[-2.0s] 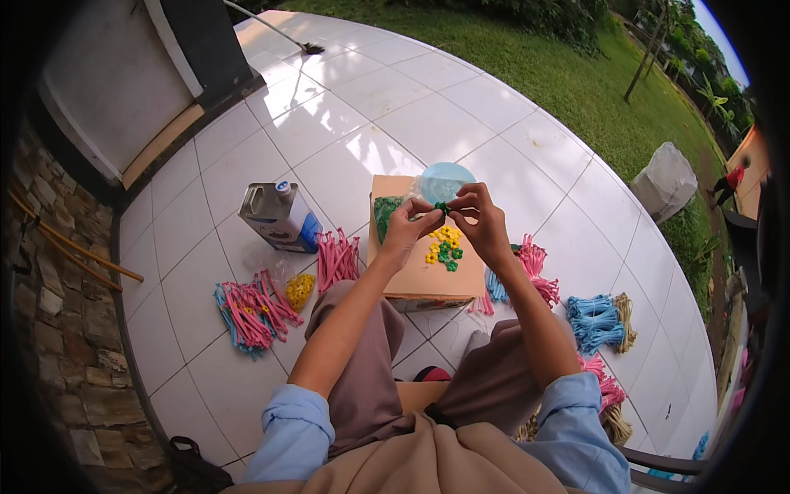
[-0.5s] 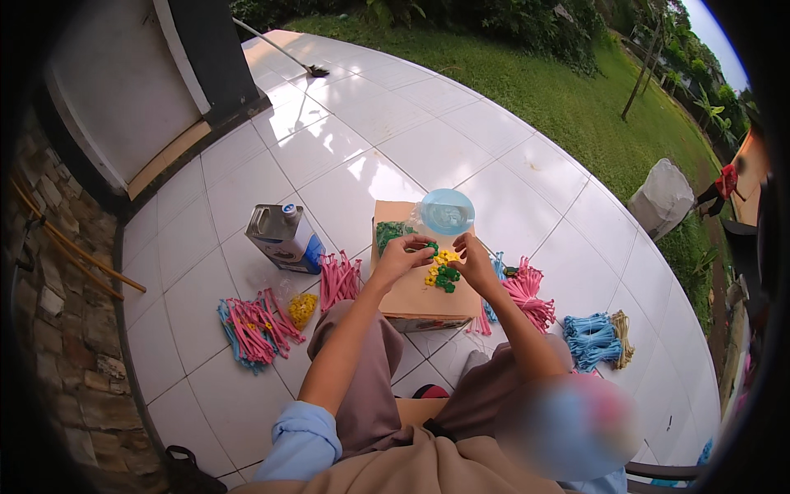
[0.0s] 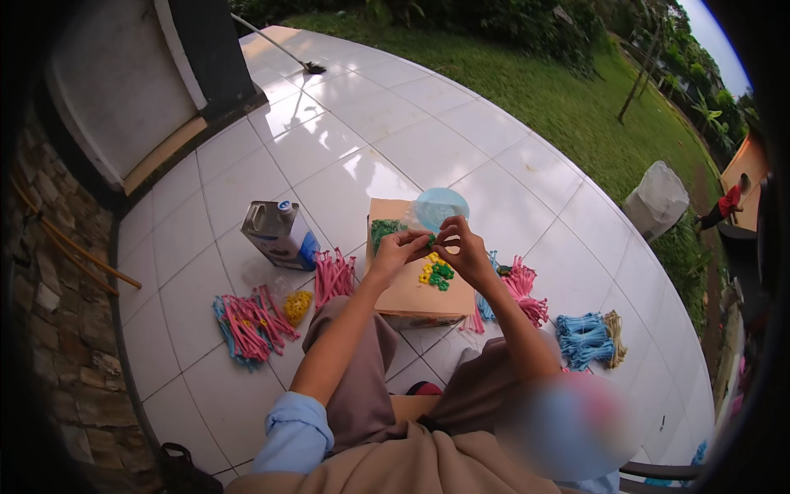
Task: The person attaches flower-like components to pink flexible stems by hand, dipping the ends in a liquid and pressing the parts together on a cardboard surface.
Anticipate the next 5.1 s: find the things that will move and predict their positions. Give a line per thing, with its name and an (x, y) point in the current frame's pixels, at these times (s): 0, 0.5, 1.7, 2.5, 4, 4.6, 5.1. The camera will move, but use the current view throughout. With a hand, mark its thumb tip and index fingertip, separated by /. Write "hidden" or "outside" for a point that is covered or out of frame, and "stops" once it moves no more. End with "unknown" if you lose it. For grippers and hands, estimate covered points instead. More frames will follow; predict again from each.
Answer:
clear bag of green flowers: (385, 231) (385, 231) (385, 231) (385, 231) (259, 291) (273, 289) (273, 289)
left hand: (424, 237)/(430, 234) (424, 236)/(426, 234) (423, 253)/(420, 254) (415, 241)/(414, 233) (247, 298)/(245, 291) (273, 293)/(260, 277) (430, 253)/(431, 246)
right hand: (436, 248)/(443, 227) (450, 233)/(465, 219) (439, 256)/(444, 240) (429, 241)/(433, 230) (265, 277)/(252, 265) (296, 289)/(286, 269) (454, 259)/(452, 246)

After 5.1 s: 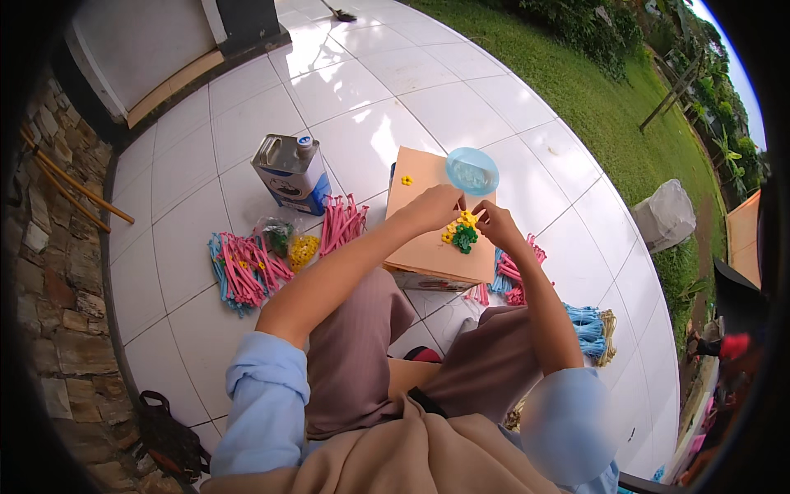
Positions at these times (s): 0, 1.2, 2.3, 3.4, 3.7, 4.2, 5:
green plastic flower: hidden (462, 210) (444, 161) (466, 157) (457, 167) (454, 167) (448, 169)
green plastic flower: hidden hidden (443, 222) (443, 222) (443, 222) (443, 222) (468, 167)
left hand: (456, 214)/(458, 208) (446, 216)/(443, 215) (428, 176)/(427, 173) (448, 177)/(448, 176) (441, 182)/(440, 180) (443, 218)/(440, 211) (457, 170)/(459, 163)
right hand: (476, 225)/(475, 212) (454, 218)/(460, 204) (475, 202)/(467, 185) (476, 190)/(462, 175) (481, 190)/(470, 172) (481, 192)/(472, 180) (481, 167)/(488, 160)

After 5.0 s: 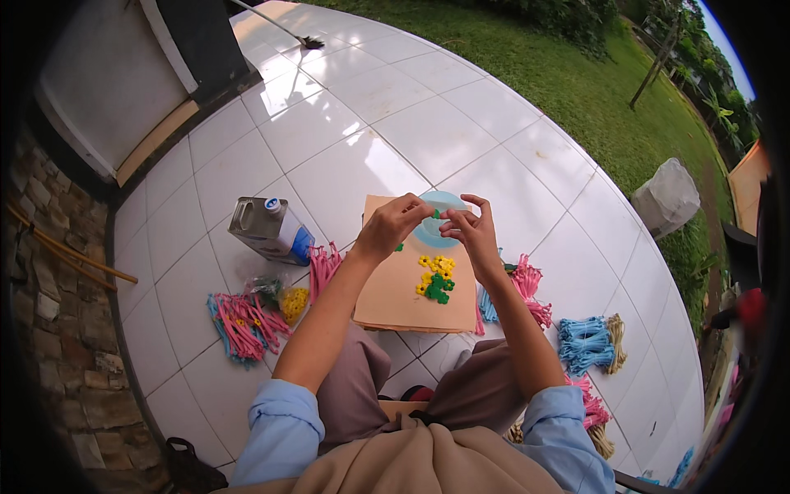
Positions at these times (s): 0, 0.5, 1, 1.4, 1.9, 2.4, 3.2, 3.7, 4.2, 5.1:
green plastic flower: (436, 214) (446, 210) (431, 201) (428, 212) (400, 247) stops
yellow plastic flower: hidden hidden hidden hidden hidden (422, 242) (423, 229) (424, 227) (419, 259) (417, 259)
left hand: (425, 218)/(425, 211) (438, 211)/(438, 208) (423, 204)/(426, 201) (421, 212)/(422, 208) (388, 254)/(386, 253) (415, 241)/(415, 237) (418, 228)/(416, 224) (420, 226)/(419, 222) (416, 252)/(415, 249) (429, 257)/(424, 250)
right hand: (450, 211)/(460, 198) (455, 218)/(468, 192) (454, 226)/(439, 203) (462, 218)/(454, 200) (427, 261)/(422, 248) (429, 240)/(436, 224) (464, 233)/(448, 222) (444, 233)/(430, 226) (470, 232)/(459, 222) (463, 238)/(450, 229)

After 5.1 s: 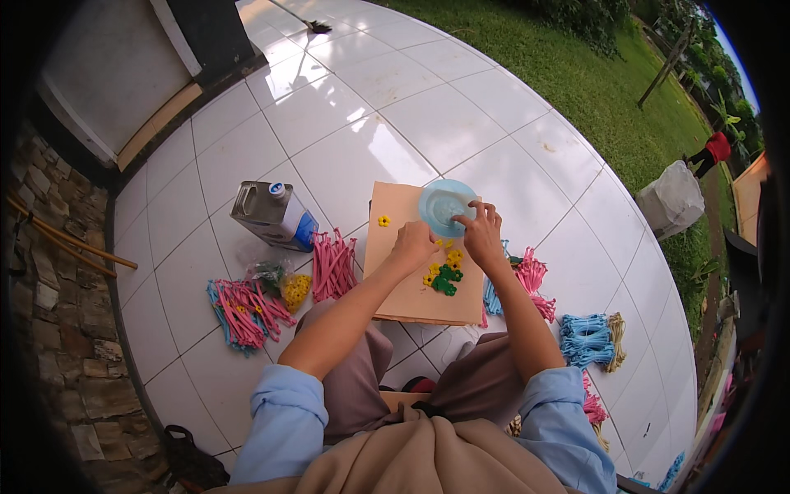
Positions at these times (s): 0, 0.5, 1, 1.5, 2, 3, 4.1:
yellow plastic flower: (439, 243) (431, 211) (431, 213) (407, 216) (406, 216) hidden hidden
yellow plastic flower: (384, 221) hidden hidden hidden (384, 217) (418, 211) hidden
left hand: (435, 247)/(430, 239) (428, 215)/(423, 213) (427, 214)/(425, 213) (400, 214)/(397, 209) (386, 224)/(382, 213) (413, 205)/(412, 207) (421, 225)/(416, 220)
right hand: (470, 228)/(457, 219) (463, 221)/(447, 207) (456, 222)/(439, 213) (465, 221)/(453, 205) (459, 221)/(447, 210) (448, 223)/(424, 210) (454, 256)/(458, 241)

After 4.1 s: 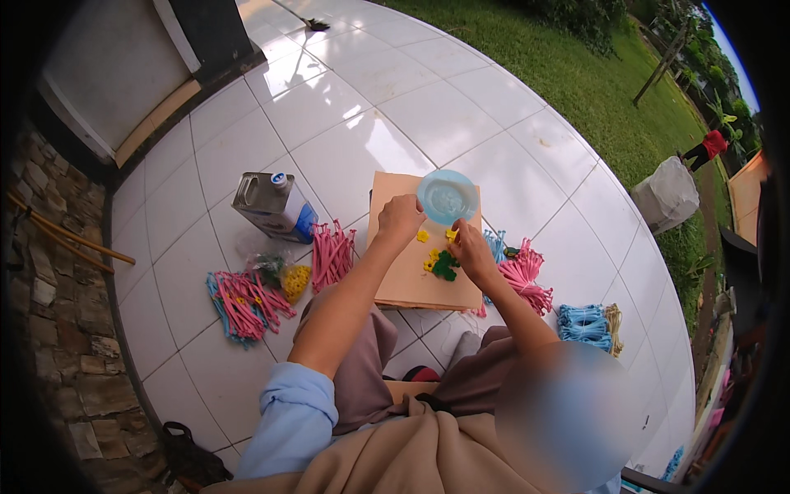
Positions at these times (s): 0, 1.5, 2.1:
yellow plastic flower: (451, 235) (431, 211) (432, 209)
right hand: (451, 244)/(455, 229) (470, 224)/(456, 214) (461, 218)/(444, 205)

